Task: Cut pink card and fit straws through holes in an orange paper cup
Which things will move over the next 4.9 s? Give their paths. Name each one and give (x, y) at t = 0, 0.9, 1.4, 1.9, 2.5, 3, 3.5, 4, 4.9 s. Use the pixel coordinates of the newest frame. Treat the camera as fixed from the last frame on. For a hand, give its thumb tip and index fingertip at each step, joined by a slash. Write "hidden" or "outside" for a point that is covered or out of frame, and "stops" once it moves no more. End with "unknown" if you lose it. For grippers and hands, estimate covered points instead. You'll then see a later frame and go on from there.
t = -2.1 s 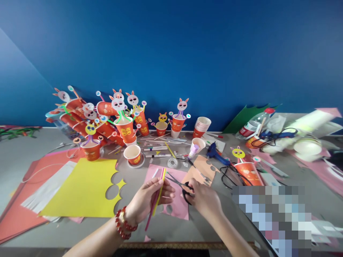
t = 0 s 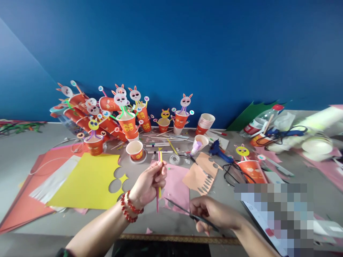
bunch of pink and yellow straws: (159, 177) (168, 185) (168, 186) (169, 186) (161, 172) (166, 177) (168, 182) (167, 182) (165, 177)
black-handled scissors: (191, 216) (186, 217) (184, 217) (186, 217) (193, 187) (195, 190) stops
left hand: (164, 163)/(165, 165) (168, 167)/(172, 169) (171, 167)/(174, 169) (173, 168)/(174, 171) (164, 162)/(164, 164) (168, 167)/(170, 168) (169, 170)/(171, 171) (170, 171)/(172, 172) (166, 168)/(168, 169)
right hand: (197, 225)/(197, 220) (192, 238)/(195, 218) (192, 239)/(195, 219) (188, 240)/(195, 215) (191, 194)/(200, 193) (177, 186)/(179, 189) (168, 184)/(171, 191) (167, 182)/(170, 190) (167, 187)/(172, 199)

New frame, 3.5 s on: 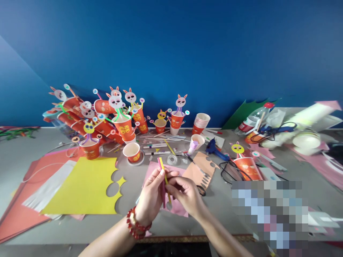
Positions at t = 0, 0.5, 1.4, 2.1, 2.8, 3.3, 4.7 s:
bunch of pink and yellow straws: (165, 182) (165, 183) (163, 178) (162, 177) (164, 180) (157, 176) (132, 166)
pale blue straw: (138, 200) (138, 200) hidden hidden hidden hidden (141, 190)
left hand: (166, 170)/(168, 171) (167, 171)/(170, 172) (163, 169)/(165, 169) (162, 168)/(164, 168) (165, 167)/(169, 175) (160, 166)/(163, 175) (131, 155)/(134, 155)
right hand: (166, 185)/(169, 191) (165, 182)/(168, 191) (165, 187)/(170, 199) (164, 190)/(168, 200) (162, 190)/(164, 206) (161, 195)/(163, 205) (152, 185)/(148, 185)

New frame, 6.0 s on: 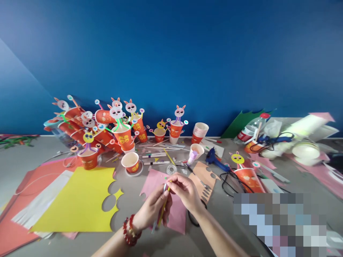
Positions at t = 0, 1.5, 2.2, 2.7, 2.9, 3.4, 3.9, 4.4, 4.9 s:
pale blue straw: (160, 207) (162, 204) (163, 203) (164, 204) (165, 204) (165, 205) (165, 208) (164, 206) (159, 199)
left hand: (169, 190)/(172, 197) (169, 189)/(173, 199) (170, 190)/(174, 195) (170, 191)/(176, 197) (171, 192)/(176, 197) (171, 191)/(175, 197) (172, 192)/(175, 197) (174, 195)/(177, 199) (165, 187)/(167, 195)
right hand: (169, 182)/(167, 186) (171, 184)/(172, 185) (167, 186)/(166, 189) (166, 186)/(166, 190) (167, 185)/(168, 192) (166, 185)/(170, 192) (166, 183)/(169, 192) (166, 184)/(171, 195) (172, 178)/(169, 175)

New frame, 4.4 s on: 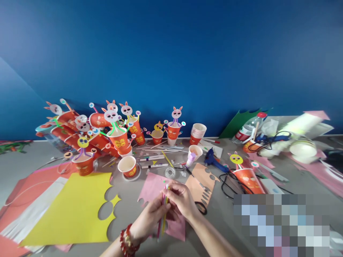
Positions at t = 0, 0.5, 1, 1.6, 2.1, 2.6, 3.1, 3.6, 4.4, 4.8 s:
bunch of pink and yellow straws: (163, 213) (158, 205) (151, 197) (153, 198) (151, 194) (156, 198) (155, 200) (152, 197) (155, 199) (155, 207)
roll of clear tape: (170, 172) (170, 172) (170, 174) (170, 201) (168, 196) (167, 195) (164, 198) (167, 208) (166, 205) (169, 201)
pale blue straw: (162, 213) (157, 205) (150, 197) (152, 196) (151, 192) (151, 192) (152, 193) (152, 194) (155, 198) (155, 199)
left hand: (172, 201)/(176, 205) (163, 192)/(165, 200) (155, 186)/(159, 194) (155, 197)/(162, 205) (155, 195)/(158, 197) (158, 198)/(161, 193) (157, 201)/(158, 205) (159, 200)/(166, 193) (163, 201)/(167, 197) (162, 195)/(158, 206)
right hand: (164, 189)/(170, 200) (170, 182)/(167, 179) (173, 181)/(171, 180) (178, 214)/(170, 209) (169, 208)/(169, 203) (170, 205)/(167, 201) (167, 208)/(164, 203) (171, 225)/(165, 217) (174, 209)/(172, 218) (171, 211)/(170, 211)

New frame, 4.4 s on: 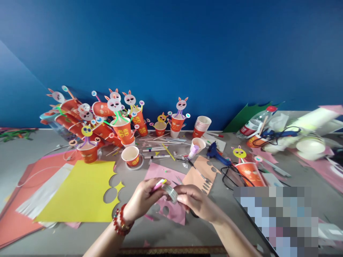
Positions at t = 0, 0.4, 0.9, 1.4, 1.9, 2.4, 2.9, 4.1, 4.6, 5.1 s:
roll of clear tape: (169, 192) (172, 189) (168, 190) (169, 183) (171, 182) (170, 184) (169, 188) (175, 189) (172, 192) (169, 203)
left hand: (166, 189)/(170, 186) (165, 184)/(160, 193) (161, 186)/(165, 186) (163, 187)/(162, 184) (158, 190)/(164, 186) (162, 189)/(162, 194) (160, 185)/(159, 190) (164, 189)/(160, 198) (166, 193)/(162, 199) (166, 186)/(163, 193)
right hand: (176, 196)/(174, 205) (174, 198)/(172, 198) (173, 195)/(174, 200) (170, 191)/(170, 191) (170, 191)/(170, 187) (168, 190)/(170, 188) (170, 191)/(175, 194) (168, 195)/(183, 197) (167, 199)/(167, 190) (170, 194)/(172, 194)

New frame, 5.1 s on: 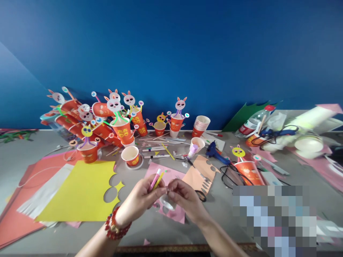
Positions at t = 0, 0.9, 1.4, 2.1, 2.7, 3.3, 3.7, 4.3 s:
bunch of pink and yellow straws: (155, 183) (160, 195) (162, 195) (162, 187) (163, 185) (164, 184) (165, 185) (167, 188)
pale blue straw: (155, 181) (161, 189) (163, 188) hidden hidden hidden hidden hidden
left hand: (165, 185)/(162, 191) (165, 185)/(164, 202) (166, 186)/(166, 202) (166, 184)/(164, 200) (165, 184)/(164, 198) (167, 186)/(165, 199) (166, 188)/(165, 201) (167, 191)/(174, 206)
right hand: (169, 192)/(172, 193) (171, 184)/(173, 191) (170, 185)/(170, 191) (167, 182)/(170, 187) (167, 180)/(169, 186) (166, 183)/(170, 186) (165, 186)/(173, 182) (168, 189)/(169, 190)

